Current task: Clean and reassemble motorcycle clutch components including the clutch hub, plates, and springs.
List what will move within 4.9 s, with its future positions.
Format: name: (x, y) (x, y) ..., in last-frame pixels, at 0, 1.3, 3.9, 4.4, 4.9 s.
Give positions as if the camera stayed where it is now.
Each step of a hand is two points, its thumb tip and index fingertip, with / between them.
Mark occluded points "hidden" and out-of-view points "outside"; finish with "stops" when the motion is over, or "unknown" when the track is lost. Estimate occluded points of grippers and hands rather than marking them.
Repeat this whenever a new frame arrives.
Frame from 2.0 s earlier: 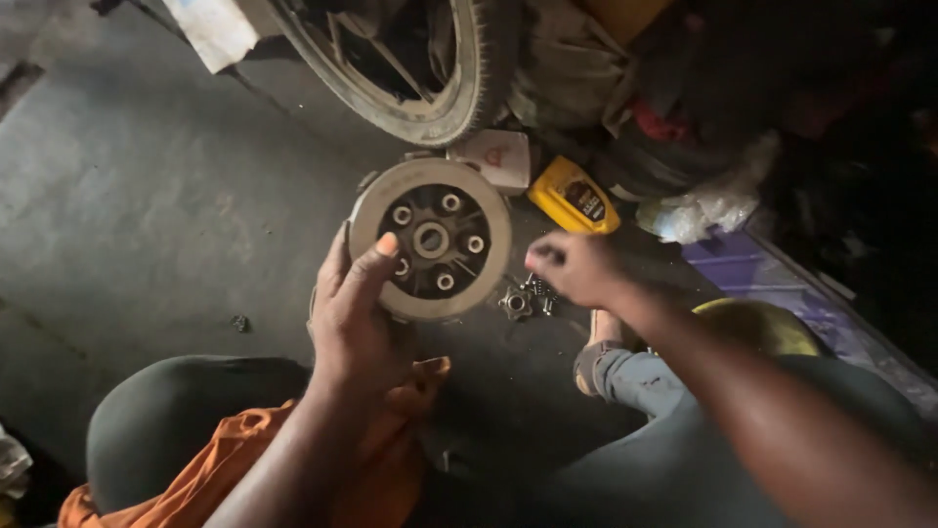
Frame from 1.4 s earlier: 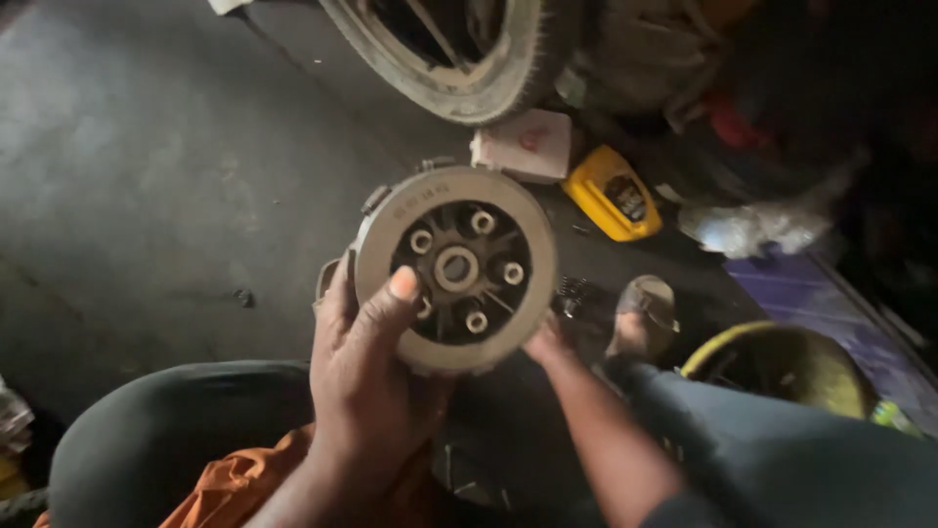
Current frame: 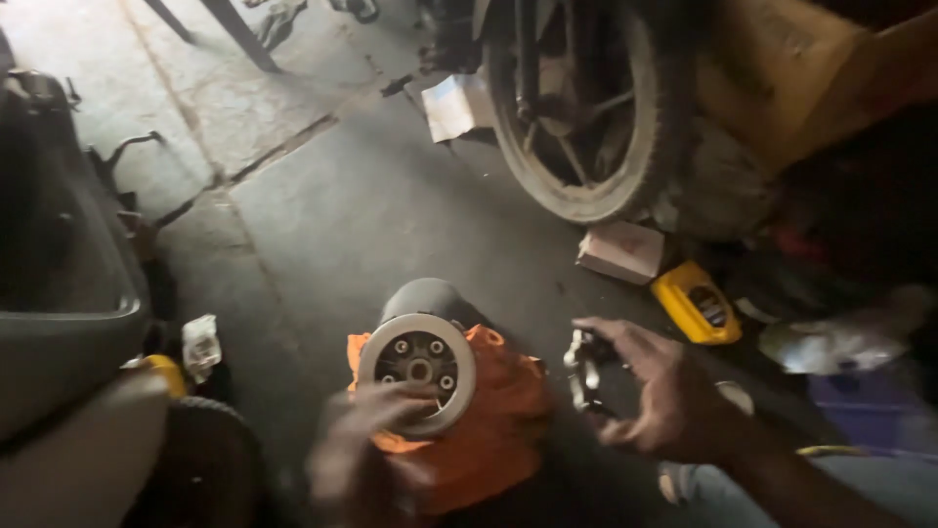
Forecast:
round clutch hub assembly with plates: (418, 371) (399, 383) stops
star-shaped clutch lifter plate with bearing: (583, 373) (555, 325) hidden hidden hidden
orange cloth rag: (476, 425) (495, 429) hidden hidden (503, 402)
left hand: (408, 393)/(406, 353) (509, 295)/(572, 279) unknown
right hand: (590, 412)/(580, 321) (615, 392)/(609, 376) unknown

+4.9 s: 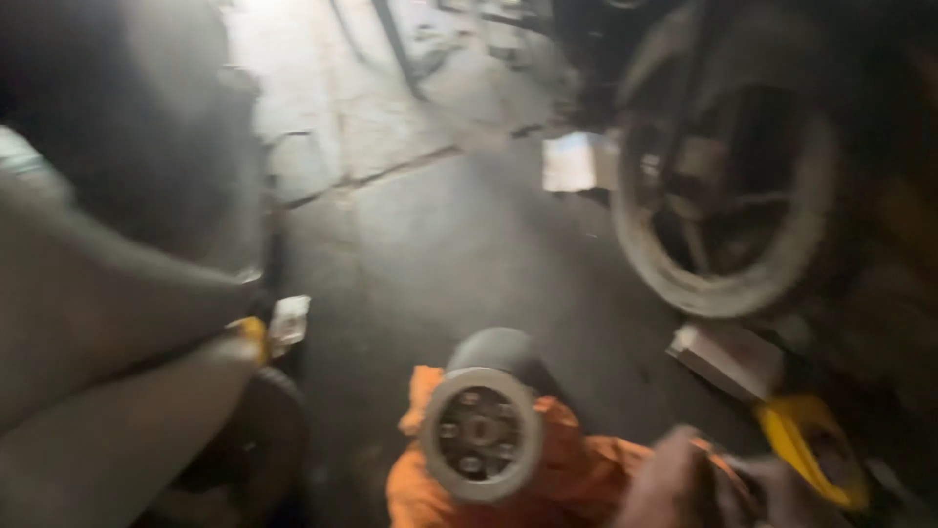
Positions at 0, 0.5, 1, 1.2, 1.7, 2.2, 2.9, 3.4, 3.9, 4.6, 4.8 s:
star-shaped clutch lifter plate with bearing: hidden (674, 474) (681, 468) (692, 466) (676, 470) (668, 463) (646, 436) (649, 442) (652, 457) (670, 464) (680, 463)
orange cloth rag: (572, 477) (561, 498) (554, 477) (551, 474) (547, 479) (537, 476) (655, 520) (682, 504) (539, 472) stops
right hand: (712, 467)/(720, 454) (789, 497)/(772, 501) (680, 527)/(674, 505) (689, 504)/(691, 480) (699, 490)/(714, 479) (696, 485)/(712, 487) (761, 517)/(725, 494) (846, 517)/(837, 525) (719, 506)/(714, 461) (709, 500)/(715, 476) (691, 486)/(696, 475)

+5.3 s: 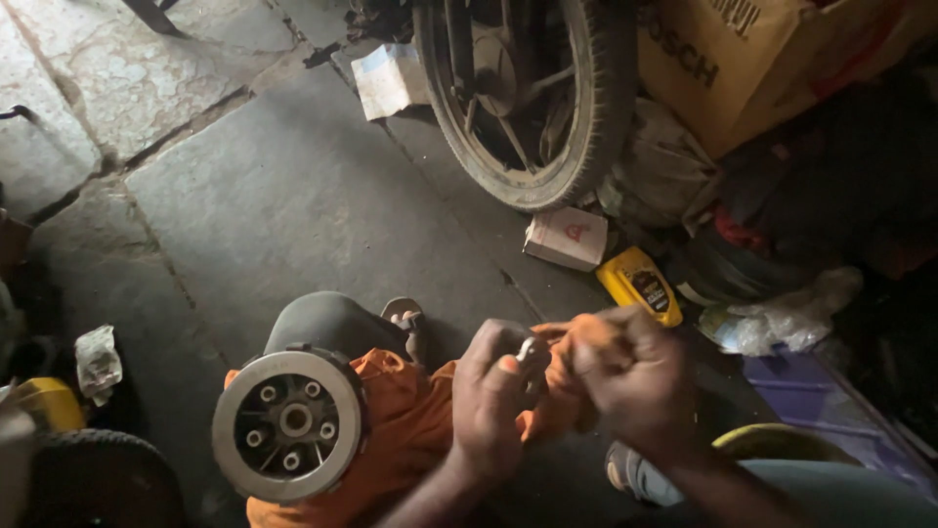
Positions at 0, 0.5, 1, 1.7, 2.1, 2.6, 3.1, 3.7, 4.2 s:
star-shaped clutch lifter plate with bearing: (531, 362) (498, 365) (505, 363) (497, 347) (500, 350) (504, 351) (494, 352) (503, 358) (486, 362)
orange cloth rag: (410, 422) (394, 429) (397, 424) (389, 429) (397, 424) (396, 423) (388, 424) (391, 425) (407, 429)
left hand: (508, 355)/(530, 353) (458, 338)/(505, 332) (472, 344)/(513, 332) (469, 341)/(499, 323) (471, 339)/(500, 323) (470, 338)/(502, 321) (455, 337)/(502, 323) (467, 353)/(506, 326) (432, 341)/(484, 318)
right hand: (574, 345)/(585, 335) (552, 400)/(551, 387) (538, 380)/(536, 359) (513, 381)/(523, 377) (516, 390)/(529, 389) (518, 390)/(533, 392) (533, 383)/(543, 378) (514, 399)/(526, 393) (579, 334)/(576, 322)

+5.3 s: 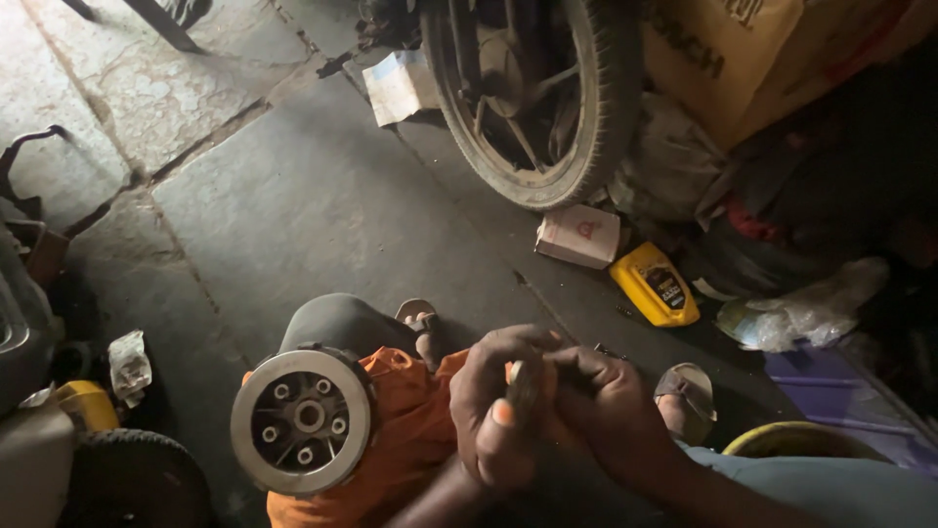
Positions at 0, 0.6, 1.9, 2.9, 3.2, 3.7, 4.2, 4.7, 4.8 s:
star-shaped clutch lifter plate with bearing: (523, 381) (534, 391) (513, 373) (512, 373) (501, 365) (505, 368) (488, 358) stops
orange cloth rag: (410, 418) (412, 422) (403, 425) (405, 422) (397, 422) (393, 423) (383, 431) (430, 434) (438, 426)
left hand: (506, 400)/(532, 349) (518, 408)/(549, 355) (471, 342)/(518, 329) (472, 357)/(517, 336) (465, 353)/(505, 324) (469, 353)/(511, 325) (441, 329)/(493, 319) (442, 320)/(493, 318) (446, 319)/(492, 320)
right hand: (546, 382)/(537, 380) (545, 377)/(542, 384) (557, 359)/(556, 341) (542, 368)/(540, 368) (523, 394)/(535, 392) (526, 387)/(544, 393) (526, 410)/(527, 410) (573, 383)/(556, 366) (607, 356)/(581, 336)

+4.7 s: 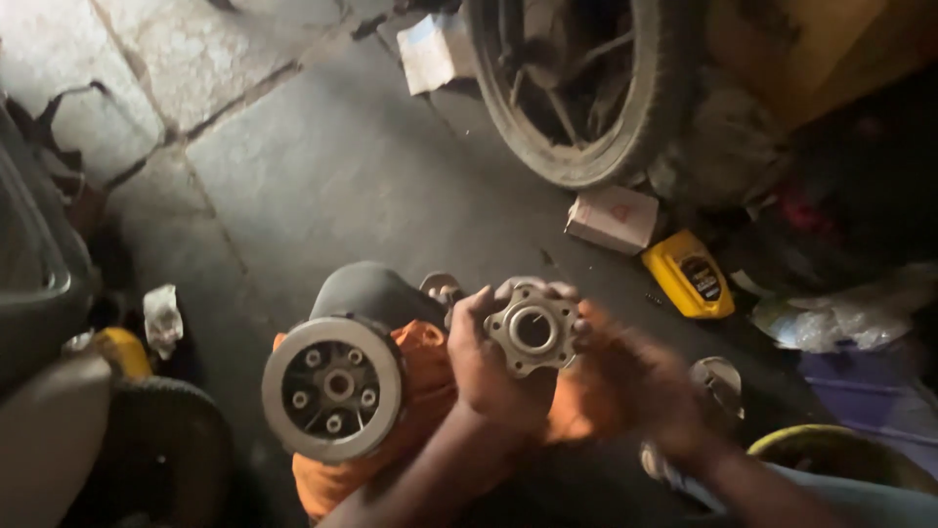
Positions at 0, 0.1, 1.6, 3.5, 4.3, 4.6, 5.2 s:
star-shaped clutch lifter plate with bearing: (532, 330) (536, 331) (587, 308) hidden hidden (545, 361) (595, 338)
orange cloth rag: (462, 403) (471, 397) (475, 357) hidden (430, 394) (459, 395) (437, 391)
left hand: (487, 290)/(542, 291) (491, 288)/(540, 292) (562, 300)/(576, 303) (615, 386)/(637, 335) (582, 414)/(603, 332) (515, 321)/(576, 305) (536, 315)/(593, 339)
right hand: (612, 365)/(594, 346) (651, 339)/(624, 318) (613, 328)/(610, 317) unknown

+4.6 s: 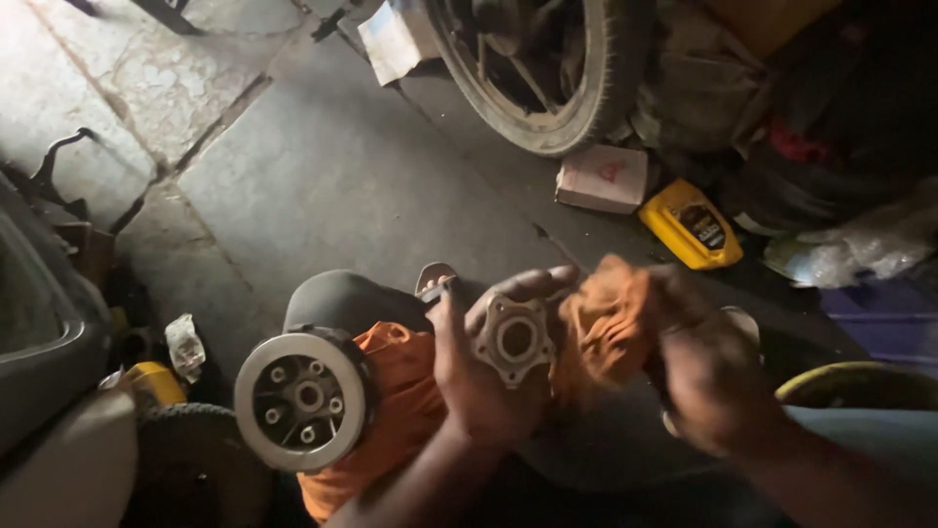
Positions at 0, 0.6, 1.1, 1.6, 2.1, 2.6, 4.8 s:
star-shaped clutch lifter plate with bearing: (514, 339) (575, 304) (564, 310) (553, 315) (541, 322) (527, 331) (490, 293)
orange cloth rag: (440, 384) (409, 385) (410, 387) (403, 390) (421, 385) (408, 397) (392, 298)
left hand: (476, 303)/(542, 276) (511, 290)/(575, 306) (534, 311)/(575, 301) (525, 294)/(564, 336) (552, 319)/(564, 287) (470, 297)/(551, 280) (423, 310)/(499, 297)
right hand: (649, 300)/(604, 296) (570, 375)/(548, 348) (554, 352)/(555, 342) (564, 357)/(561, 339) (564, 333)/(567, 327) (567, 384)/(543, 381) (656, 282)/(662, 271)

